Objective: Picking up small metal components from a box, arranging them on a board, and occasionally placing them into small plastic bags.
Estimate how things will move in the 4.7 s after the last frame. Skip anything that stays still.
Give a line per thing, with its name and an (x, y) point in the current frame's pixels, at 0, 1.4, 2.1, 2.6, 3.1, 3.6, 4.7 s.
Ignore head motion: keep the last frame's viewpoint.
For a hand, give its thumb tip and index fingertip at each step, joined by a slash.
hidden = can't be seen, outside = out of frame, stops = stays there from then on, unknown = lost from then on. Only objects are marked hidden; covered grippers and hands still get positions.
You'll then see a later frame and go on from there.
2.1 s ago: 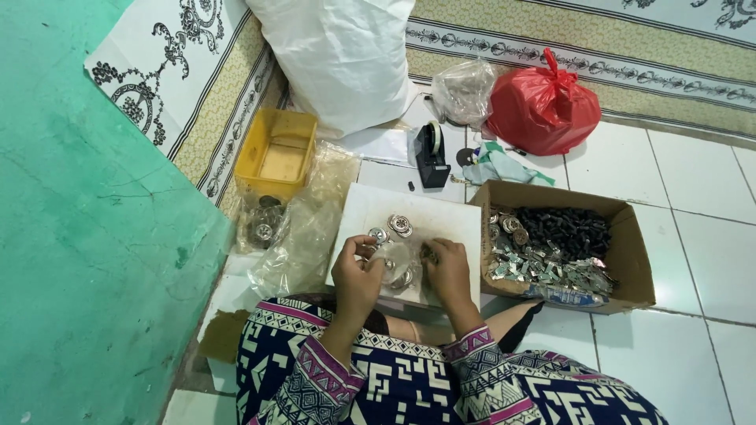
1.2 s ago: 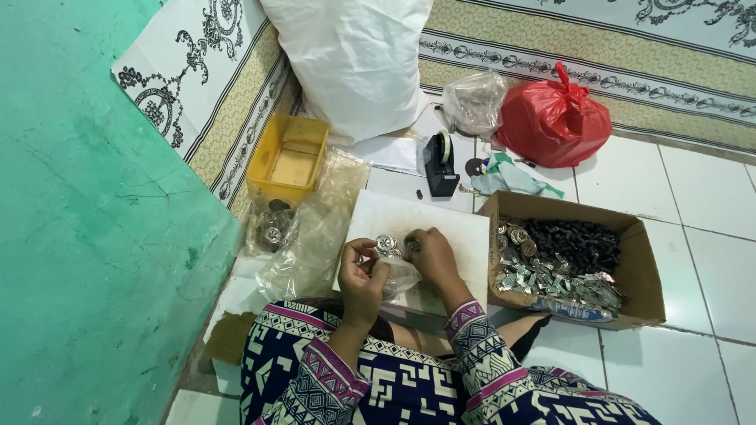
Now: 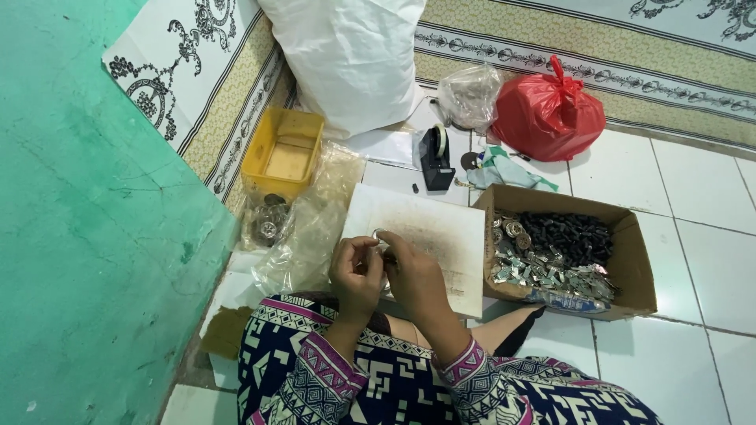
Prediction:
small clear plastic bag: (385, 279) (349, 259) (389, 254) (390, 258) (398, 256) (398, 272) (401, 269)
stack of round metal discs: (378, 234) hidden hidden hidden (434, 233) (401, 245) hidden
left hand: (376, 249)/(376, 244) (333, 253)/(315, 254) (375, 253)/(365, 250) (374, 251)/(364, 248) (380, 245)/(371, 240) (389, 245)/(384, 231) (386, 251)/(387, 242)
right hand: (389, 265)/(380, 231) (347, 265)/(347, 243) (406, 268)/(408, 268) (408, 256)/(409, 242) (442, 235)/(440, 219) (410, 260)/(406, 241) (407, 263)/(408, 259)

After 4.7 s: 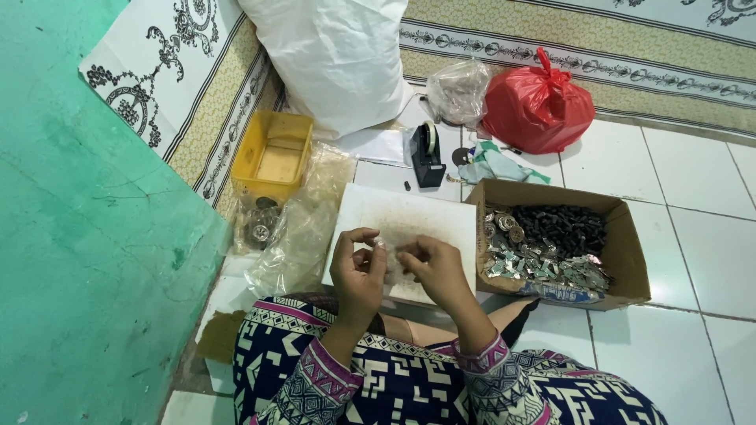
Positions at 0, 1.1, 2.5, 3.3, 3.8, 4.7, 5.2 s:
small clear plastic bag: (393, 262) (422, 273) (414, 254) (413, 261) (413, 264) (405, 268) (405, 263)
left hand: (377, 245)/(377, 236) (415, 310)/(407, 254) (411, 228)/(393, 209) (396, 225)/(406, 222) (404, 221)/(398, 205) (397, 241)/(401, 244) (404, 254)/(405, 240)
right hand: (399, 256)/(400, 252) (434, 251)/(435, 248) (424, 219)/(425, 208) (441, 218)/(438, 202) (419, 234)/(430, 217) (405, 258)/(415, 231) (393, 274)/(417, 236)

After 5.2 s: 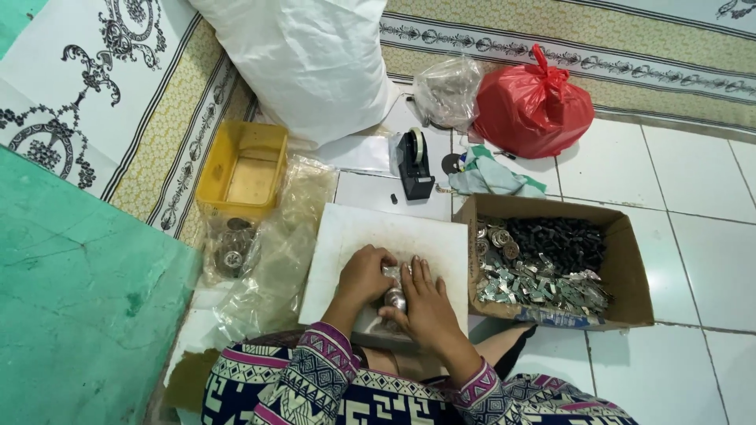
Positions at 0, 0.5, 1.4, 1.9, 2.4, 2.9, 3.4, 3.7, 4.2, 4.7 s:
small clear plastic bag: (392, 295) (411, 303) (412, 300) (411, 300) (413, 301) (409, 303) (408, 304) (410, 304) (410, 304) (412, 295)
left hand: (391, 283)/(391, 267) (394, 287)/(397, 270) (398, 285)/(398, 267) (397, 285)/(398, 267) (398, 284)/(399, 268) (401, 286)/(397, 268) (400, 287)/(398, 269) (397, 288)/(398, 270) (408, 292)/(402, 275) (392, 272)/(403, 269)
right hand: (379, 311)/(404, 264) (433, 196)/(432, 193) (433, 164)/(433, 169) (429, 199)/(441, 201) (424, 232)/(424, 232) (405, 291)/(408, 290) (408, 294)/(412, 290) (407, 292)/(432, 279) (407, 308)/(434, 279) (432, 301)/(433, 281)

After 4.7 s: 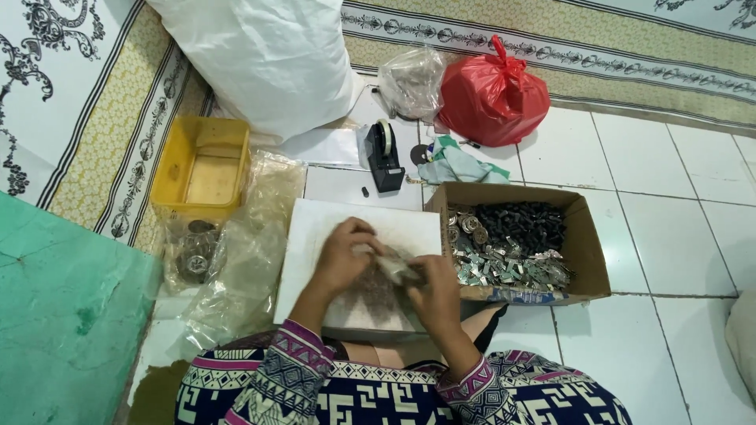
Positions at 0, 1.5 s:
small clear plastic bag: (390, 281) (386, 262)
left hand: (368, 259)/(380, 256) (397, 273)/(382, 250)
right hand: (409, 285)/(409, 266) (413, 258)/(401, 257)

